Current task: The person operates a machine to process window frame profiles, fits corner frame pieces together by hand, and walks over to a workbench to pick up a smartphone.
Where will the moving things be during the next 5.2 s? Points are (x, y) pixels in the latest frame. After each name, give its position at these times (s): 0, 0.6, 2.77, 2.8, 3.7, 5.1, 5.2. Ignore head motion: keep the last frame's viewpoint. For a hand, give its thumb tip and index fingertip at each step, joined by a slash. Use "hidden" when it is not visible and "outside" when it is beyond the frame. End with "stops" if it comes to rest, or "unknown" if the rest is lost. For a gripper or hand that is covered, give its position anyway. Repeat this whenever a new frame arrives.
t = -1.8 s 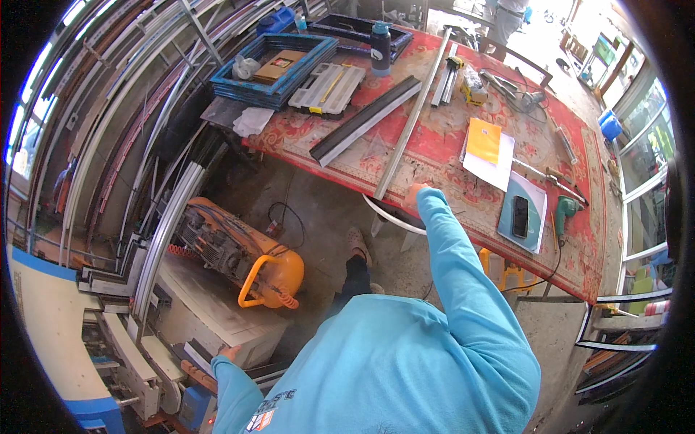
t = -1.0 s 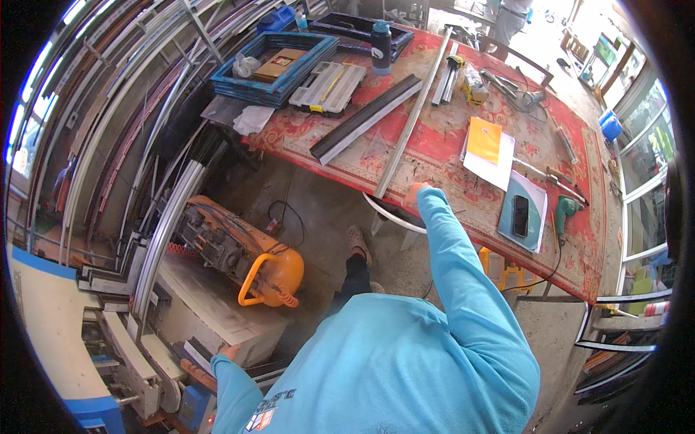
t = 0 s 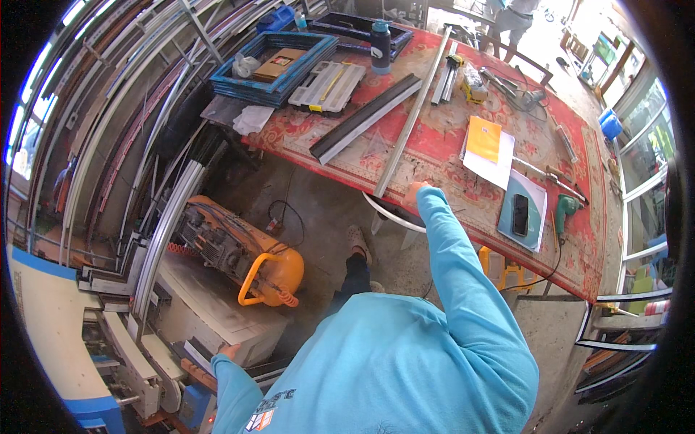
left hand: (239, 343)/(234, 344) (239, 350)/(232, 350) (240, 343)/(233, 343) (239, 343)/(233, 342) (248, 334)/(235, 337) (170, 367)/(163, 371) (167, 378)/(167, 379)
right hand: (405, 204)/(413, 195) (403, 204)/(410, 192) (407, 200)/(414, 194) (406, 200)/(414, 193) (427, 183)/(423, 185) (442, 311)/(442, 305) (436, 311)/(431, 310)

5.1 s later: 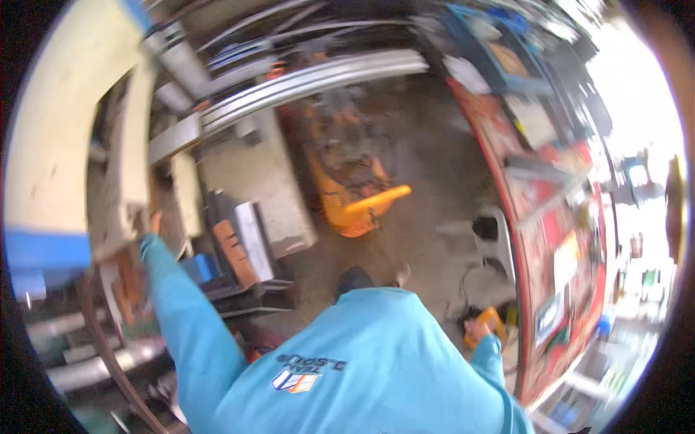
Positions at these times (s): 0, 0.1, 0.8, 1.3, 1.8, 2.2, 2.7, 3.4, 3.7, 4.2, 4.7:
white L-shaped window frame corner piece: (174, 140) (155, 146) (243, 190) (493, 274) (509, 355) (510, 350) (505, 351) (497, 354) (498, 352) stops
left hand: (161, 211)/(147, 209) (151, 224)/(146, 223) (263, 277)/(237, 261) (454, 322)/(480, 292) (481, 341)/(516, 328) (480, 333)/(510, 316) (485, 329)/(495, 311) (472, 333)/(482, 313) stops
right hand: (463, 329)/(465, 324) (457, 326)/(453, 322) (448, 321)/(452, 312) (538, 336)/(541, 326) (512, 362)/(506, 361) (511, 356)/(509, 353) (507, 359)/(521, 352) (504, 361)/(516, 351) (505, 362)/(515, 351) (511, 360)/(514, 347) (515, 359)/(520, 345)

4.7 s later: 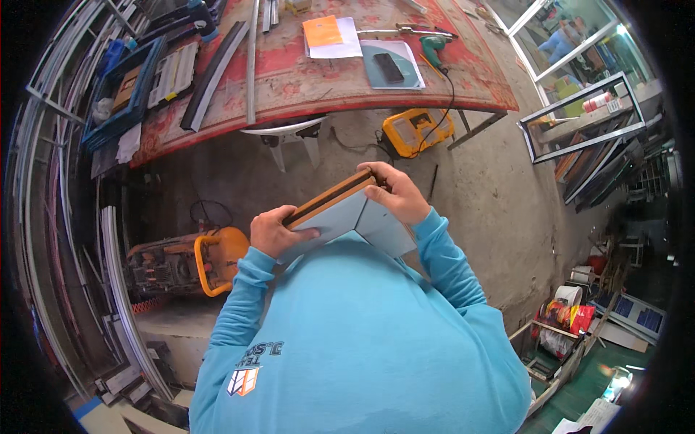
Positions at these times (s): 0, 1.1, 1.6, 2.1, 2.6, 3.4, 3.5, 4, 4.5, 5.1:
right hand: (368, 192)/(363, 170) (355, 209)/(368, 162) (353, 200)/(362, 167) (354, 193)/(357, 171) (354, 187)/(355, 171) (352, 191)/(350, 165) (350, 189)/(351, 165) (347, 186)/(352, 169) (348, 182)/(354, 167) (358, 196)/(368, 193)

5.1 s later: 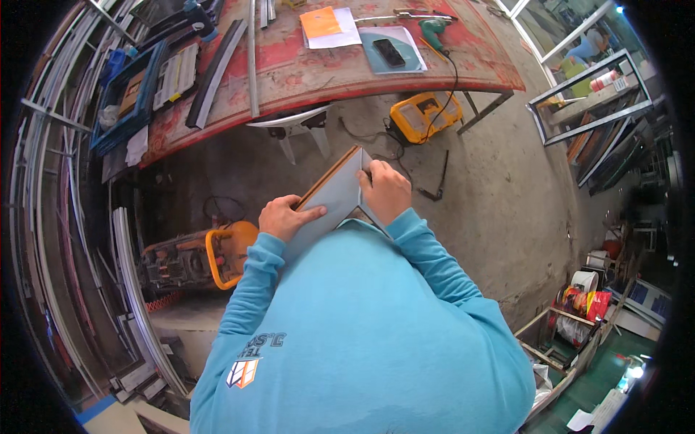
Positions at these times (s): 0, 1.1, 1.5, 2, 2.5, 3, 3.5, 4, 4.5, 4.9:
white L-shaped window frame corner piece: (350, 184) (321, 184) (325, 181) (303, 169) (295, 183) (296, 210) (277, 234) (302, 209) (431, 233) (434, 236)
left hand: (322, 212)/(301, 207) (294, 219)/(282, 223) (293, 213)/(286, 219) (278, 206)/(282, 219) (270, 223)/(282, 240) (229, 224)/(246, 202) (221, 197)/(225, 190) (291, 221)/(279, 194) (144, 341)/(201, 266) unknown
right hand: (362, 178)/(372, 175) (405, 200)/(412, 209) (443, 209)/(446, 193) (429, 172)/(408, 175) (381, 146)/(366, 127) (391, 153)/(374, 165) (388, 176)/(372, 193) (329, 237)/(325, 207) (427, 259)/(435, 253) (426, 224)/(434, 218)

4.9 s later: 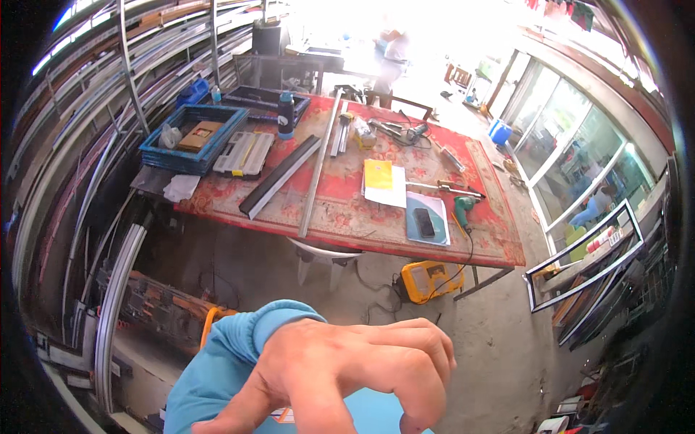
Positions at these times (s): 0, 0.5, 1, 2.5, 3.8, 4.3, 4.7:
white L-shaped window frame corner piece: (411, 385) (414, 389) (418, 393) (447, 384) (409, 314) (270, 326) (237, 329)
left hand: outside outside (217, 314)/(338, 288) (523, 307)/(528, 298) (379, 333)/(374, 317) (272, 340)/(238, 320) (227, 337)/(195, 332)
right hand: (407, 373)/(416, 370) (414, 364)/(423, 362) (395, 425)/(404, 426) (427, 389)/(431, 394) (414, 349)/(417, 343) (304, 345)/(298, 331) (282, 313)/(271, 305)

